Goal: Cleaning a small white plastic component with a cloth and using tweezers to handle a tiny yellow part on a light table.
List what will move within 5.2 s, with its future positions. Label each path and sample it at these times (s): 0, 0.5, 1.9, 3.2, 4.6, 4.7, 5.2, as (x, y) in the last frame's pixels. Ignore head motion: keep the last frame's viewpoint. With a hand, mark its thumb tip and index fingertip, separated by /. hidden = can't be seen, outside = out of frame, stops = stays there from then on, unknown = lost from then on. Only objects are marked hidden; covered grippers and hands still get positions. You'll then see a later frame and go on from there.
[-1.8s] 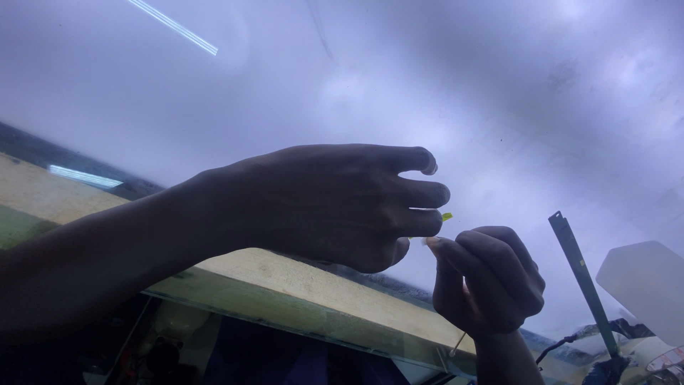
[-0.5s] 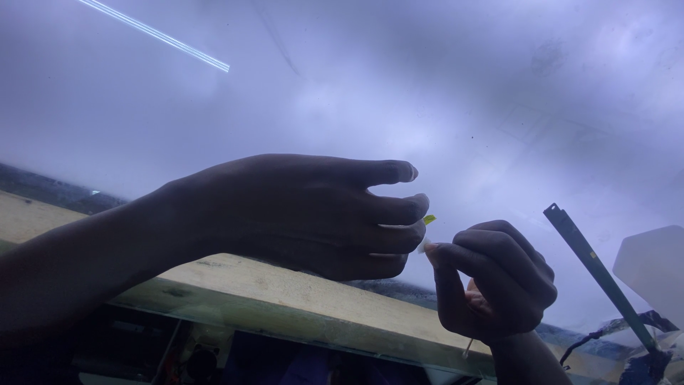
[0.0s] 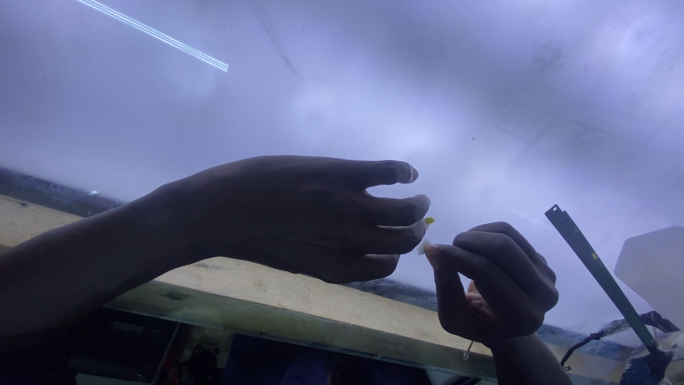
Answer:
thin cotton swab: (470, 345) (464, 341) (450, 344) (463, 345) (467, 346) stops
left hand: (369, 249)/(388, 231) (365, 243)/(368, 236) (365, 247)/(386, 233) (366, 254)/(368, 241) (368, 266)/(362, 242) (366, 269)/(361, 244) (371, 269)/(374, 240)
right hand: (440, 238)/(435, 254) (428, 239)/(421, 246) (420, 245)/(408, 259) (435, 240)/(421, 239) (446, 238)/(427, 240) (444, 237)/(430, 241) (452, 232)/(442, 244)

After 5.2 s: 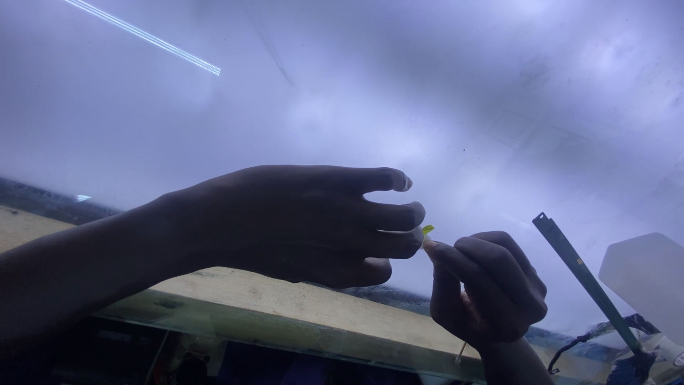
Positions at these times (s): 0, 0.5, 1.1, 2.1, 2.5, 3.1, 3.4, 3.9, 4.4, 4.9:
small white cleaning cloth: (425, 243) (435, 238) (438, 239) (456, 239) (453, 238) (435, 231) (431, 234) (427, 232) (425, 229) (433, 229)
thin cotton swab: (463, 348) (469, 347) (471, 343) (501, 349) (496, 348) (490, 348) (487, 350) (482, 347) (480, 345) (475, 346)
left hand: (365, 271)/(368, 242) (350, 249)/(375, 247) (355, 252)/(367, 246) (378, 240)/(396, 238) (354, 228)/(395, 234) (368, 230)/(403, 238) (369, 238)/(412, 228) (370, 206)/(394, 244) (366, 208)/(398, 239) (354, 204)/(396, 241)
right hand: (443, 234)/(434, 245) (449, 232)/(444, 251) (452, 234)/(449, 248) (468, 230)/(470, 242) (462, 229)/(467, 243) (447, 226)/(448, 244) (445, 223)/(441, 244) (438, 225)/(436, 240) (450, 224)/(432, 233) (454, 223)/(441, 237)

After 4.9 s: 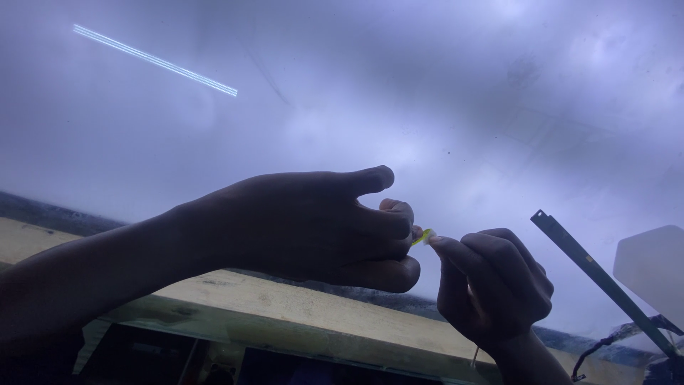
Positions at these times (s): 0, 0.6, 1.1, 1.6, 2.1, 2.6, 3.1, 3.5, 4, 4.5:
small white cleaning cloth: (431, 237) (444, 236) (437, 237) (434, 237) (452, 238) (443, 232) (443, 231) (435, 237) (438, 240) (417, 251)
left hand: (353, 217)/(392, 250) (353, 222)/(400, 225) (346, 230)/(397, 231) (349, 227)/(394, 230) (344, 226)/(385, 233) (348, 225)/(392, 230) (346, 230)/(383, 232) (348, 230)/(372, 233) (342, 230)/(409, 232) (327, 221)/(392, 246)
right hand: (451, 231)/(439, 245) (459, 231)/(457, 248) (454, 228)/(443, 247) (453, 229)/(442, 242) (462, 236)/(462, 250) (439, 233)/(461, 244) (448, 226)/(453, 238) (441, 233)/(439, 242) (451, 233)/(442, 245) (420, 248)/(425, 262)

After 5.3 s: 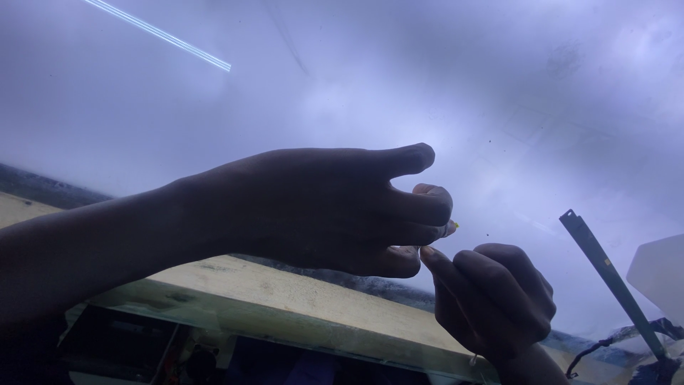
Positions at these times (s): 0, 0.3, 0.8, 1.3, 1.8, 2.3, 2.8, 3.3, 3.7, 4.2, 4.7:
small white cleaning cloth: (423, 250) (424, 252) (422, 255) (420, 253) (435, 249) (437, 249) (451, 248) (455, 242) (465, 237) (467, 236) (435, 251)
thin cotton swab: (474, 357) (472, 357) (472, 356) (472, 356) (478, 356) (481, 359) (487, 362) (495, 364) (497, 361) (496, 363) (487, 358)
left hand: (366, 226)/(378, 231) (346, 210)/(381, 236) (345, 220)/(398, 241) (377, 243)/(379, 234) (348, 221)/(380, 233) (327, 221)/(392, 244) (334, 206)/(440, 243) (348, 221)/(440, 243) (360, 231)/(416, 241) (354, 227)/(437, 240) (351, 229)/(412, 239)
right hand: (442, 248)/(430, 249) (442, 248)/(434, 251) (440, 253)/(424, 256) (440, 252)/(425, 255) (453, 246)/(437, 251) (451, 247)/(439, 253) (459, 243)/(455, 258) (463, 240)/(458, 250) (475, 233)/(466, 251) (479, 231)/(470, 247) (449, 244)/(441, 258)

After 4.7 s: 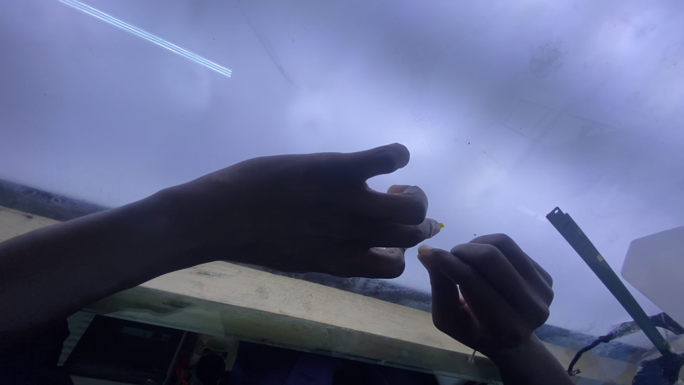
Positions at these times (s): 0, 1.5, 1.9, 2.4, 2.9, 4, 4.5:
small white cleaning cloth: (422, 248) (405, 251) (405, 251) (406, 253) stops
thin cotton swab: (473, 353) (457, 350) (455, 350) (457, 350) (459, 349) (461, 351) (464, 356)
left hand: (340, 229)/(399, 237) (341, 234)/(377, 239) (334, 232)/(378, 242) (336, 239)/(373, 238) (350, 234)/(383, 240) (354, 248)/(403, 216) (357, 247)/(384, 239)
right hand: (436, 240)/(428, 255) (421, 252)/(409, 257) (423, 251)/(409, 256) (426, 249)/(412, 257) (422, 252)/(417, 257) (423, 253)/(415, 258) (432, 252)/(413, 259)

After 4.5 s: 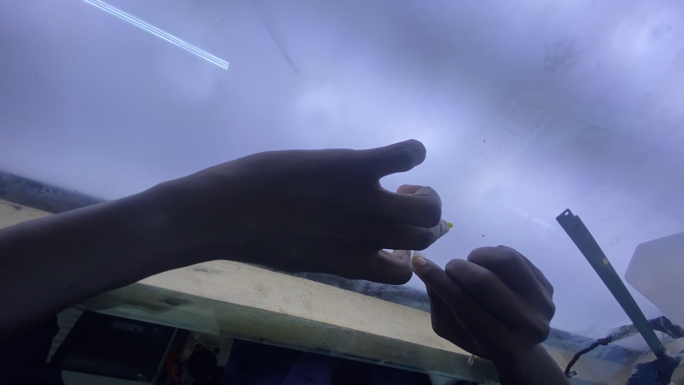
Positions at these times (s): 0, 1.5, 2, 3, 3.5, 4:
small yellow flexible film strip: (449, 226) (448, 230) (447, 229) (442, 225) (423, 194) (418, 203)
small white cleaning cloth: (414, 257) (445, 246) (454, 240) (486, 243) (449, 317) (438, 340)
thin cotton swab: (471, 358) (482, 360) (488, 360) (493, 354) outside outside
left hand: (362, 245)/(391, 237) (332, 227)/(435, 243) (343, 232)/(425, 240) (335, 210)/(404, 241) (398, 168)/(377, 205) (383, 166)/(382, 199)
right hand: (439, 252)/(420, 259) (461, 241)/(442, 253) (463, 233)/(454, 251) (501, 241)/(506, 253) (461, 309)/(456, 319) (450, 331)/(440, 340)

